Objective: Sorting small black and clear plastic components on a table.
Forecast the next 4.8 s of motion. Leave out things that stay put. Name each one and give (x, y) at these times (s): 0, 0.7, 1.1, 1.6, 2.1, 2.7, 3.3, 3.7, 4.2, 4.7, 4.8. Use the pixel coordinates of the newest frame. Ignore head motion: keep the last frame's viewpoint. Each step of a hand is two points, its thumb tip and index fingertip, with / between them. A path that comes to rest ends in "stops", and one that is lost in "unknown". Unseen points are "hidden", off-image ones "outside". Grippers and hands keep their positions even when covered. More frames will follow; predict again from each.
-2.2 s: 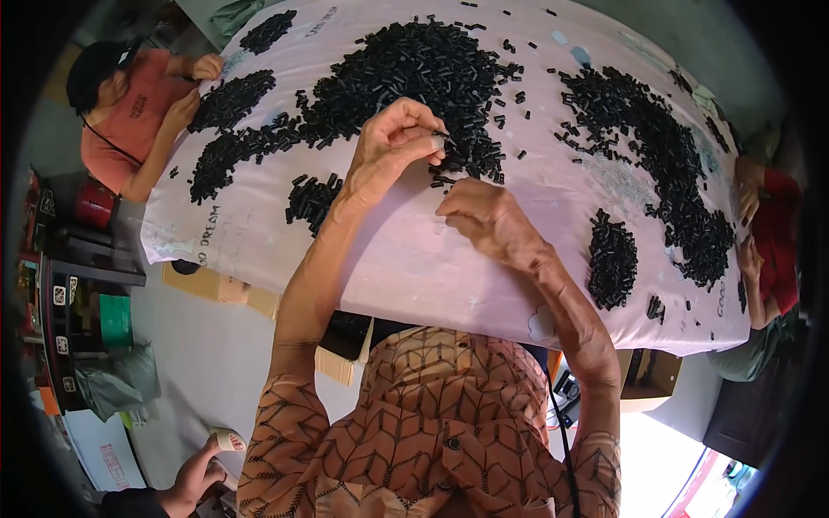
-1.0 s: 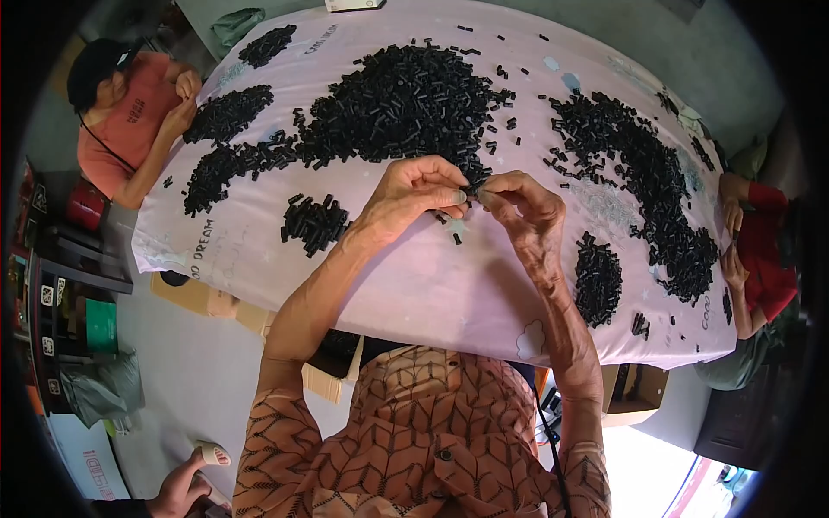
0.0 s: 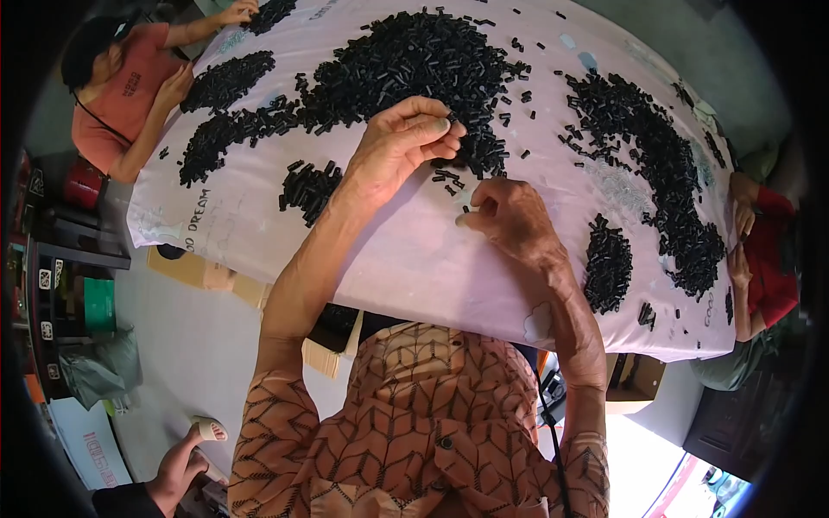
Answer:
small black plastic tube: (452, 118) (478, 145) (496, 163) (495, 169) (492, 175) (487, 170) (486, 182) (485, 198) (487, 205) stops
small black plastic insert: (466, 210) (511, 168) (506, 165) (507, 174) (503, 181) hidden hidden hidden hidden hidden hidden
left hand: (447, 123)/(454, 111) (467, 143)/(482, 136) (481, 157)/(495, 156) (484, 178)/(496, 162) (481, 176)/(496, 166) (478, 172)/(493, 152) (476, 195)/(493, 170) (470, 207)/(485, 164) (475, 207)/(496, 167) stops
right hand: (478, 216)/(488, 210) (518, 177)/(517, 167) (516, 176)/(515, 169) (516, 182)/(514, 176) (508, 192)/(509, 184) (498, 195)/(497, 188) (485, 216)/(495, 195) (471, 227)/(495, 178) (470, 229)/(492, 186) (473, 224)/(495, 192) (477, 223)/(496, 192)

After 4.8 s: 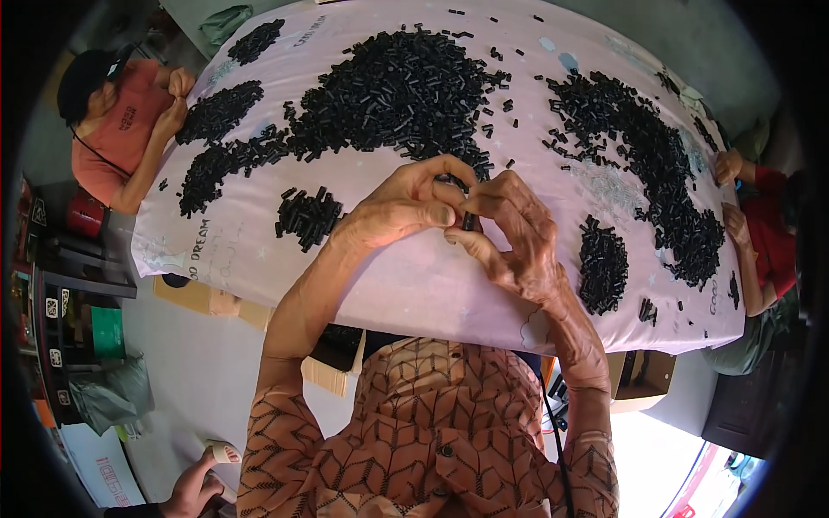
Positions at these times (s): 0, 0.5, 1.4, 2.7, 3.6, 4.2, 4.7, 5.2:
small black plastic tube: hidden hidden hidden (462, 174) (464, 177) (465, 171) (450, 162) (456, 162)
left hand: (453, 218)/(474, 184) (397, 194)/(403, 173) (411, 200)/(419, 196) (451, 180)/(457, 173) (456, 183)/(462, 172) (458, 181)/(466, 166) (444, 164)/(457, 151) (447, 168)/(457, 153)
right hand: (455, 238)/(468, 206) (459, 221)/(474, 173) (535, 181)/(527, 180) (498, 192)/(491, 189) (484, 180)/(481, 176) (511, 179)/(496, 152) (549, 164)/(541, 161) (513, 163)/(513, 162)

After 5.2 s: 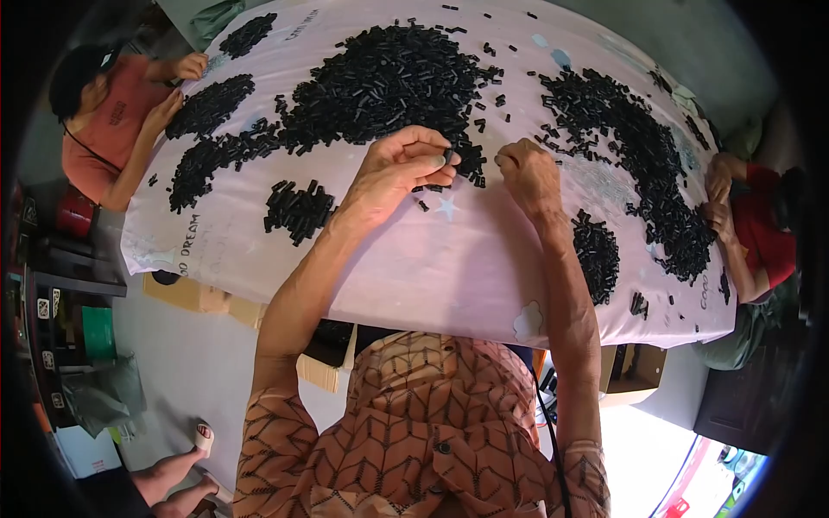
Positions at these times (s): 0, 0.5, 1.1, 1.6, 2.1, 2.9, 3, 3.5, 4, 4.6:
small black plastic tube: (448, 155) (450, 158) (463, 163) (462, 174) (460, 181) (451, 193) (450, 195) (447, 194) (455, 179) (455, 189)
small black plastic insert: hidden (488, 164) (486, 172) (475, 176) (472, 183) (459, 194) (458, 196) hidden hidden hidden
left hand: (439, 161)/(450, 147) (441, 162)/(448, 149) (447, 165)/(456, 157) (449, 177)/(459, 165) (449, 186)/(458, 173) (438, 190)/(449, 183) (437, 192)/(448, 184) (439, 199)/(448, 189) (443, 186)/(457, 166) (445, 191)/(461, 173)
right hand: (505, 157)/(504, 156) (493, 174)/(493, 161) (483, 184)/(484, 171) (480, 186)/(479, 177) (477, 192)/(477, 187) (467, 204)/(466, 202) (466, 206)/(464, 202) (458, 210)/(460, 205) (470, 196)/(471, 186) (458, 215)/(465, 207)

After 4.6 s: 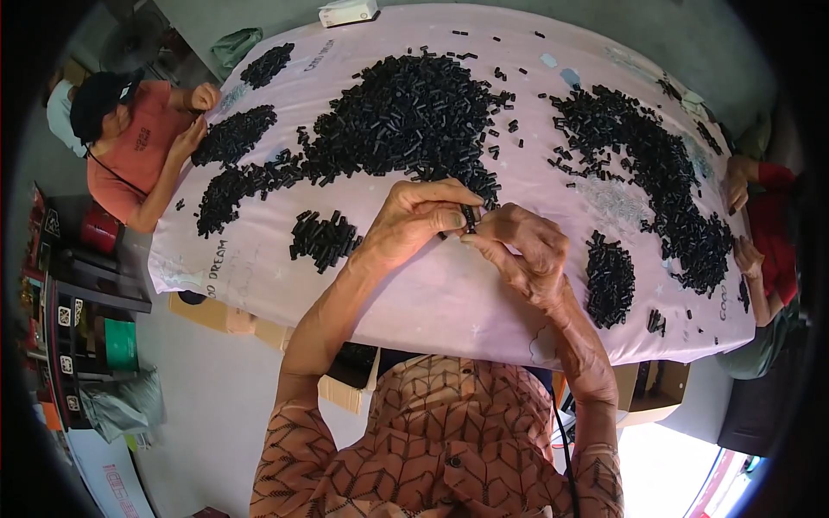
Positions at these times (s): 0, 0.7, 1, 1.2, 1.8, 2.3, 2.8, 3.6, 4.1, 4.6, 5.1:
small black plastic tube: (469, 219) (468, 230) (469, 232) (468, 234) (472, 237) (474, 238) (469, 237) (304, 236) hidden hidden hidden
left hand: (460, 221)/(475, 203) (460, 233)/(469, 198) (460, 238)/(468, 199) (459, 240)/(468, 200) (466, 228)/(481, 200) (462, 226)/(481, 204) (460, 231)/(477, 203) (307, 238)/(300, 232) (313, 245)/(307, 237) (300, 201)/(303, 198) (325, 182)/(333, 176)
right hand: (472, 244)/(479, 235) (464, 250)/(466, 204) (459, 259)/(463, 209) (456, 261)/(466, 214) (461, 258)/(474, 222) (461, 254)/(480, 226) (456, 258)/(472, 224) (477, 218)/(493, 203) (483, 210)/(499, 200) (503, 197)/(511, 190) (504, 201)/(509, 193)

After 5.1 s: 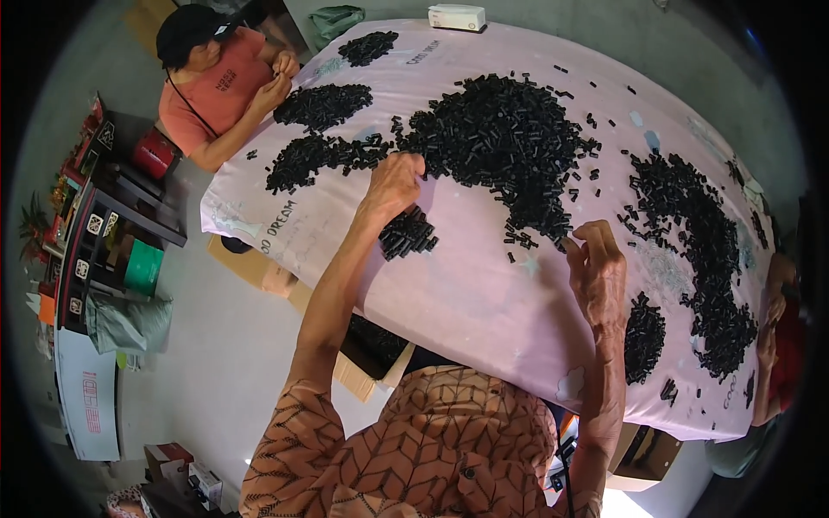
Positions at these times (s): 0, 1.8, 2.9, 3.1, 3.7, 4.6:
left hand: (409, 176)/(418, 172) (557, 261)/(562, 253) (619, 264)/(625, 236) (612, 267)/(619, 238) (626, 285)/(637, 283) (625, 290)/(640, 294)
right hand: (574, 243)/(581, 237) (633, 262)/(639, 242) (678, 281)/(678, 260) (671, 310)/(682, 295) (666, 318)/(671, 315) (647, 301)/(665, 281)

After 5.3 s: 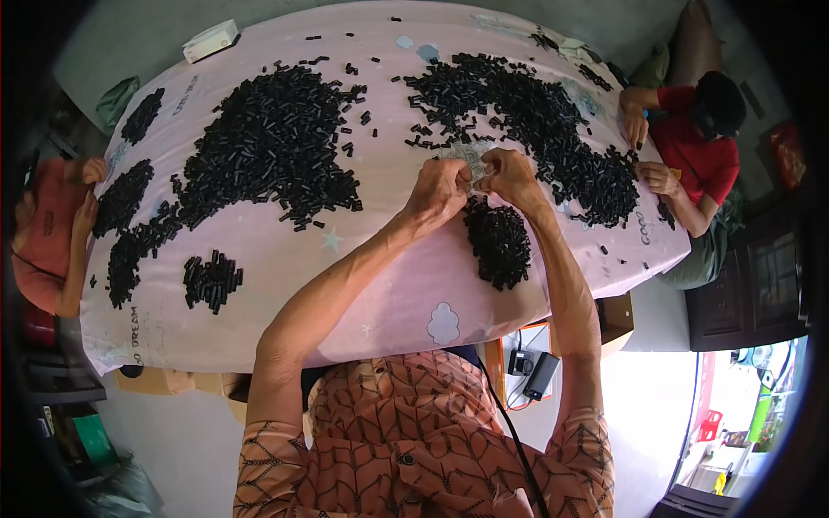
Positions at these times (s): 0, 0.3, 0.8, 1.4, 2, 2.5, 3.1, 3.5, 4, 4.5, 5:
left hand: (460, 179)/(467, 184) (462, 184)/(465, 184) (437, 192)/(433, 181) (439, 194)/(436, 177) (436, 200)/(434, 180) (444, 197)/(465, 185) (425, 180)/(425, 166) (417, 156)/(434, 150) (430, 148)/(446, 138) (431, 145)/(446, 131) (430, 148)/(447, 141)
right hand: (478, 186)/(486, 163) (466, 185)/(480, 163) (512, 170)/(505, 147) (529, 173)/(518, 164) (522, 173)/(512, 161) (483, 177)/(481, 159) (506, 160)/(501, 146) (494, 157)/(488, 145) (484, 157)/(471, 138) (481, 155)/(469, 134) (474, 160)/(466, 145)

